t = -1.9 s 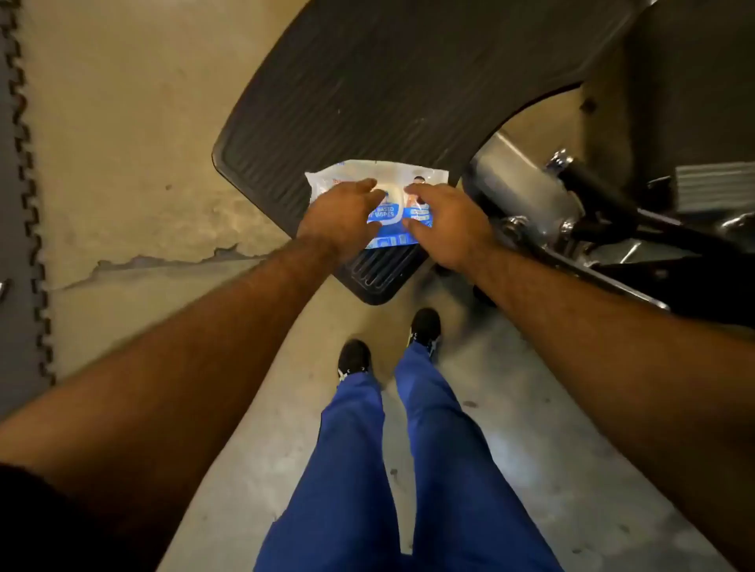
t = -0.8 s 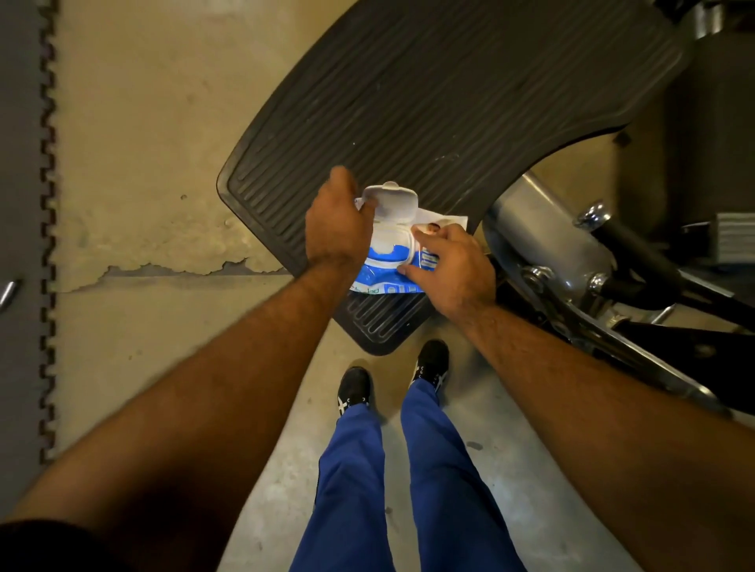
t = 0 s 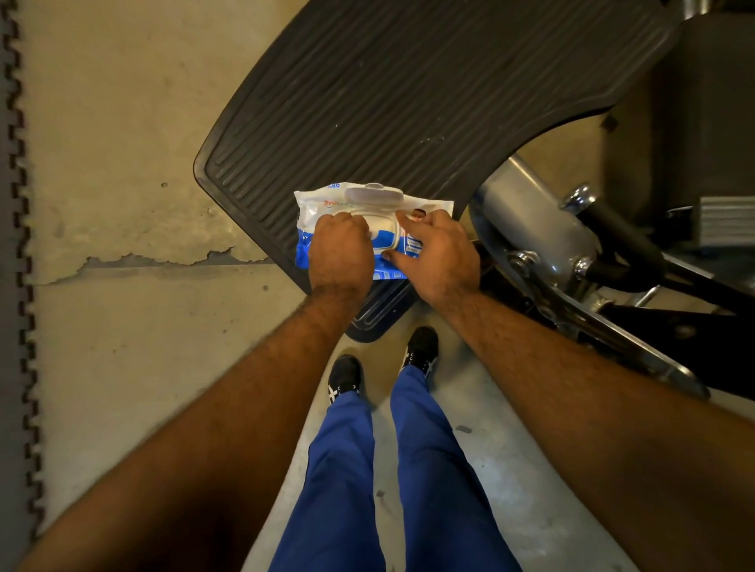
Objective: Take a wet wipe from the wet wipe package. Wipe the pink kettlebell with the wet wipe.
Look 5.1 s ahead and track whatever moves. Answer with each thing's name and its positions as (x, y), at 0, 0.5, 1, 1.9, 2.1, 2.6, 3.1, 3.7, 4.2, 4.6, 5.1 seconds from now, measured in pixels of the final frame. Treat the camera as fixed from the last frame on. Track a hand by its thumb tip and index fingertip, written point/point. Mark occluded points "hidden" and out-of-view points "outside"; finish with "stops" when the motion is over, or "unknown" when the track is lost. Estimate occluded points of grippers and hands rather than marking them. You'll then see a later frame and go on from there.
blue and white wet wipe package: (375, 230) (374, 231) (373, 231) (374, 229) (373, 229) (372, 230) (359, 230) stops
white wet wipe: hidden hidden hidden hidden (366, 228) (306, 245) (306, 317) outside outside hidden outside
left hand: (371, 233)/(353, 222) (373, 228)/(356, 221) (376, 233)/(363, 227) (365, 222)/(358, 226) (369, 231)/(361, 243) (279, 209)/(287, 237) (264, 325)/(282, 274) unknown
right hand: (384, 246)/(409, 208) (385, 247)/(407, 208) (384, 248)/(406, 206) (377, 245)/(394, 207) (377, 245)/(394, 205) (346, 270)/(362, 220) (350, 335)/(334, 351) outside unknown

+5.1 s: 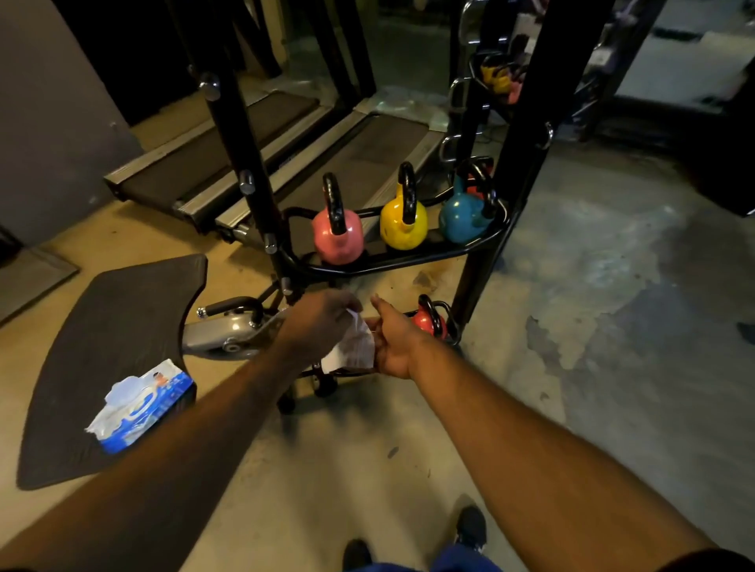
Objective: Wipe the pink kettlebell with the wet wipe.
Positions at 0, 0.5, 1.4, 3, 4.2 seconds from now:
white wet wipe: (350, 344) (433, 284) (423, 245) (338, 171) hidden
left hand: (348, 311)/(361, 304) (427, 270)/(429, 262) (433, 242)/(430, 245) (330, 211)/(331, 200) (334, 218)/(326, 203)
right hand: (372, 297)/(344, 326) (436, 273)/(422, 267) (426, 237)/(415, 246) (344, 169)/(334, 159) (322, 171)/(314, 182)

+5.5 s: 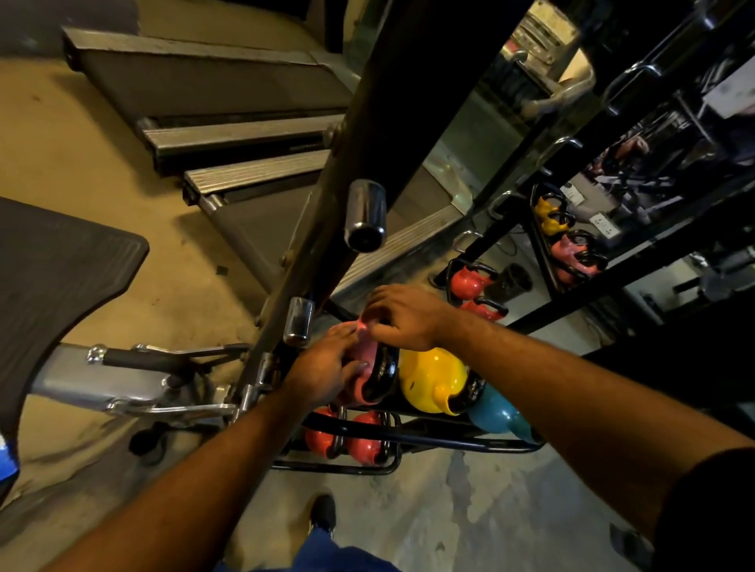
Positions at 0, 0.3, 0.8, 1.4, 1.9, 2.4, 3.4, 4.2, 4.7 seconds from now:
white wet wipe: hidden hidden hidden (386, 307) (374, 366) (384, 362) (383, 381) (379, 386) (384, 392)
left hand: (368, 361)/(363, 322) (368, 360)/(364, 322) (367, 365)/(364, 331) (373, 366)/(366, 332) (367, 366)/(359, 339) (364, 368)/(356, 338) (362, 363)/(361, 328) (382, 371)/(372, 347) (364, 359)/(368, 346)
right hand: (367, 326)/(374, 329) (370, 322)/(375, 329) (372, 329)/(371, 331) (379, 359)/(372, 346) (383, 402)/(370, 375) (391, 411)/(374, 378) (389, 434)/(374, 391) (393, 418)/(375, 392) (388, 434)/(388, 392)

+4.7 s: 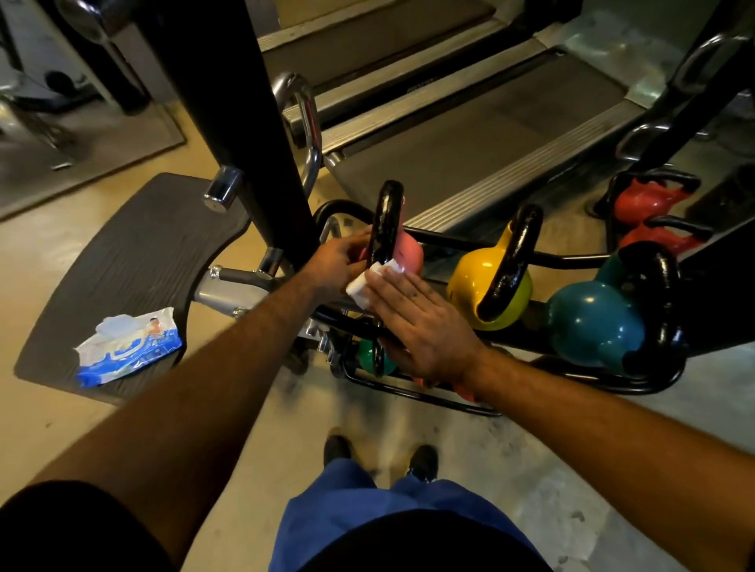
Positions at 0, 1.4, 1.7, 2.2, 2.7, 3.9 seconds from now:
white wet wipe: (370, 283) (394, 167) (391, 172) (404, 174) (389, 172) (372, 217)
right hand: (380, 330)/(370, 282) (392, 186)/(397, 173) (398, 181)/(399, 173) (397, 180)/(401, 179) (396, 176)/(396, 170) (382, 241)/(376, 205)

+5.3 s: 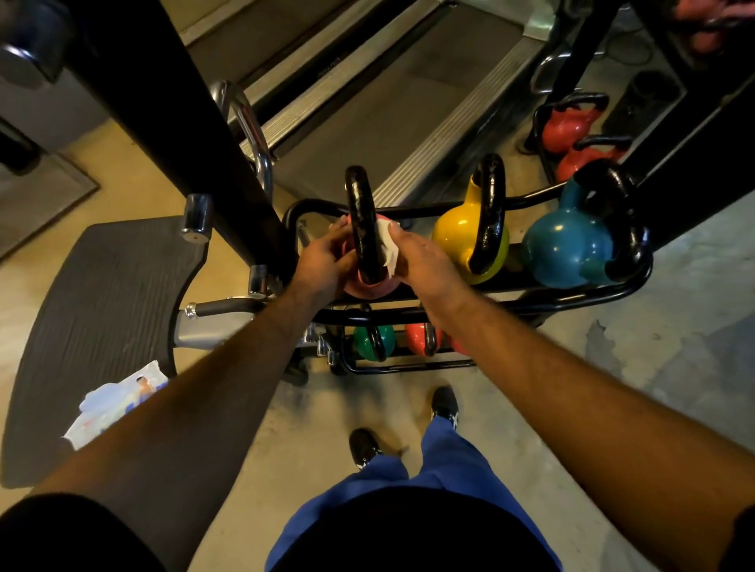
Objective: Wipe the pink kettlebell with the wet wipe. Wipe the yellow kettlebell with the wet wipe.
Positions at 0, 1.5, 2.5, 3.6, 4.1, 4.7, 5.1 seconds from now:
white wet wipe: (387, 245) (351, 228) (375, 203) (394, 241) (398, 227) (470, 230) (539, 182)
left hand: (368, 250)/(367, 223) (363, 251)/(369, 230) (361, 252)/(357, 226) (360, 251)/(360, 225) (366, 250)/(364, 226) (390, 235)/(382, 208) (450, 221)/(452, 194)
right hand: (393, 226)/(372, 228) (385, 148)/(352, 193) (407, 108)/(377, 174) (396, 221)/(376, 208) (406, 222)/(398, 204) (478, 203)/(476, 195) (543, 169)/(543, 158)

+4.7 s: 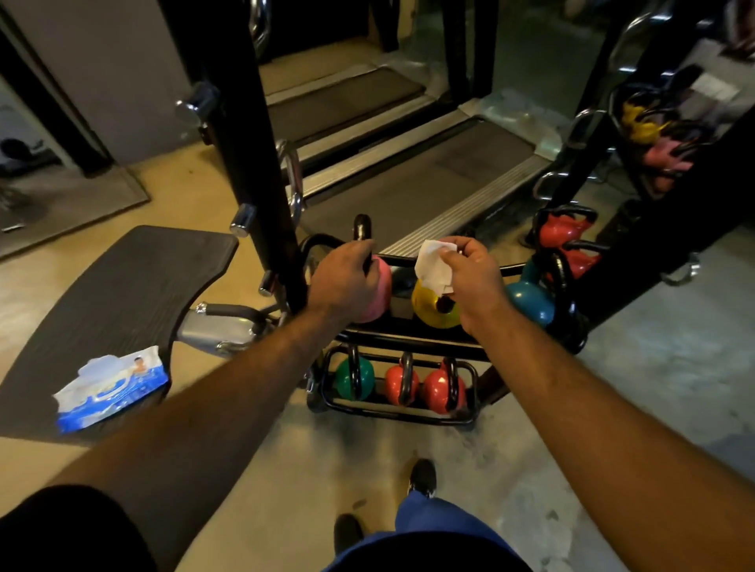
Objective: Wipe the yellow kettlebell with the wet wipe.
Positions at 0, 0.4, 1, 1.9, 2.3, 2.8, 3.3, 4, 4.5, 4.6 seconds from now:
white wet wipe: (434, 267) (489, 244) (488, 215) (480, 220) (477, 220) (472, 217) (464, 220) (462, 247) (464, 242) (465, 250)
left hand: (377, 259)/(375, 241) (426, 263)/(432, 245) (450, 285)/(441, 267) (462, 275)/(460, 255) (447, 281)/(454, 266) (451, 277)/(454, 259) (443, 281)/(448, 260) (439, 282)/(440, 268) (451, 275)/(452, 261) (450, 276)/(451, 261)
right hand: (442, 249)/(440, 242) (494, 236)/(492, 227) (499, 216)/(493, 207) (472, 241)/(478, 221) (479, 238)/(474, 223) (479, 232)/(470, 218) (471, 236)/(461, 219) (466, 282)/(460, 244) (469, 281)/(462, 244) (473, 287)/(464, 248)

